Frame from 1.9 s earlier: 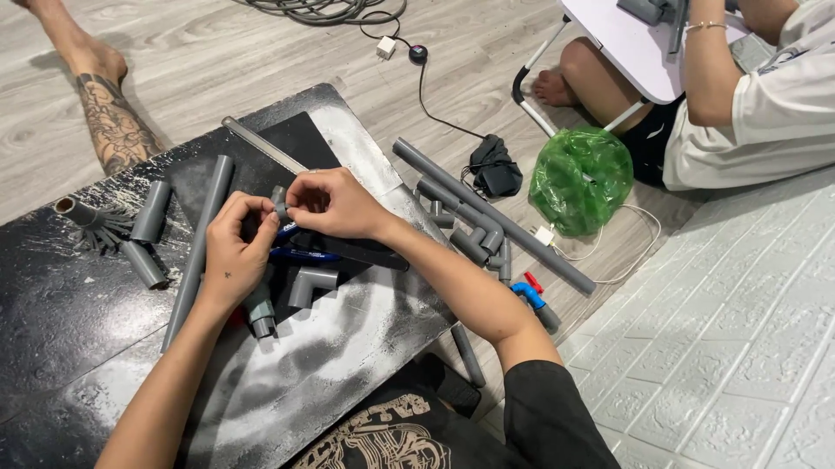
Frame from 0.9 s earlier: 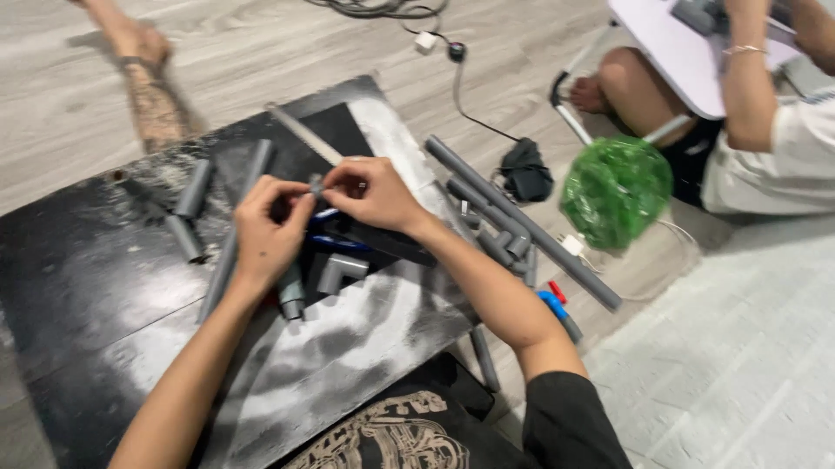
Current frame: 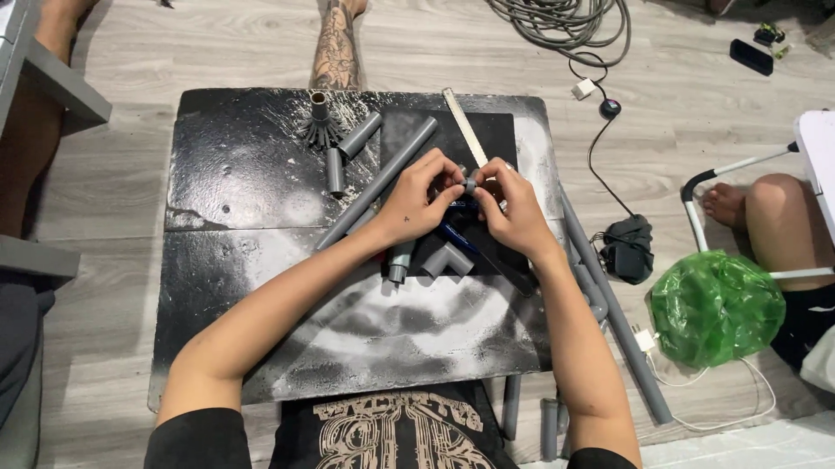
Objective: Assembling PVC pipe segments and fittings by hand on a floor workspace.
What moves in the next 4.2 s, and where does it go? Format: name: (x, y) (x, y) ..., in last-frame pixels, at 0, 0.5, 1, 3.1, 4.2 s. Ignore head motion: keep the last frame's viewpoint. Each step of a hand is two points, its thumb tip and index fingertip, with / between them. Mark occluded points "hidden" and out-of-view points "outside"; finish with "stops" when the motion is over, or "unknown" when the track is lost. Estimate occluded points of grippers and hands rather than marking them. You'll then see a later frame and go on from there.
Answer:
small gray PVC pipe piece: (470, 186) (473, 184) (474, 184) hidden (459, 171)
left hand: (461, 186)/(459, 183) (465, 184)/(463, 181) (467, 185)/(463, 177) outside (464, 194)/(462, 161)
right hand: (479, 186)/(478, 186) (481, 186)/(481, 186) (479, 180)/(479, 175) (518, 180)/(519, 154) (498, 197)/(501, 186)

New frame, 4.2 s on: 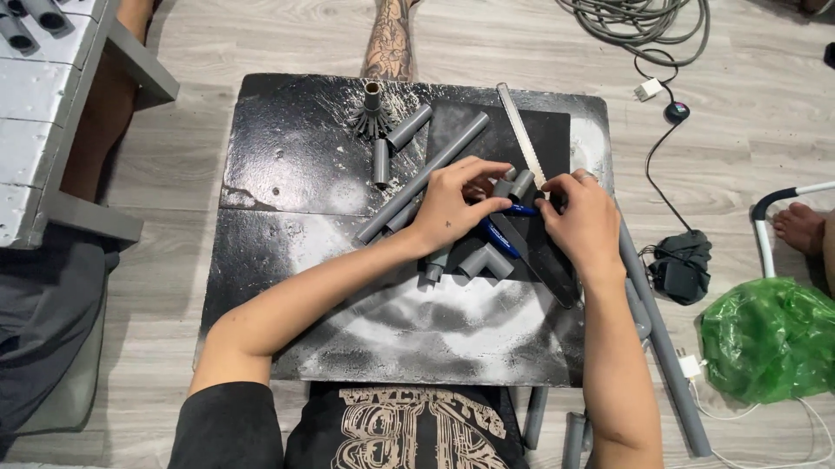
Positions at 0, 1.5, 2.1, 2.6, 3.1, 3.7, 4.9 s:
small gray PVC pipe piece: (506, 177) (476, 163) (480, 163) (488, 166) stops
blue-handled cutting pliers: (502, 225) (508, 218) (531, 202) (516, 208) stops
left hand: (509, 201)/(511, 167) (473, 162)/(484, 142) (479, 166)/(486, 139) (486, 168)/(498, 143) stops
right hand: (543, 205)/(547, 194) (499, 233)/(514, 202) (522, 202)/(524, 199) (502, 204)/(501, 199) stops

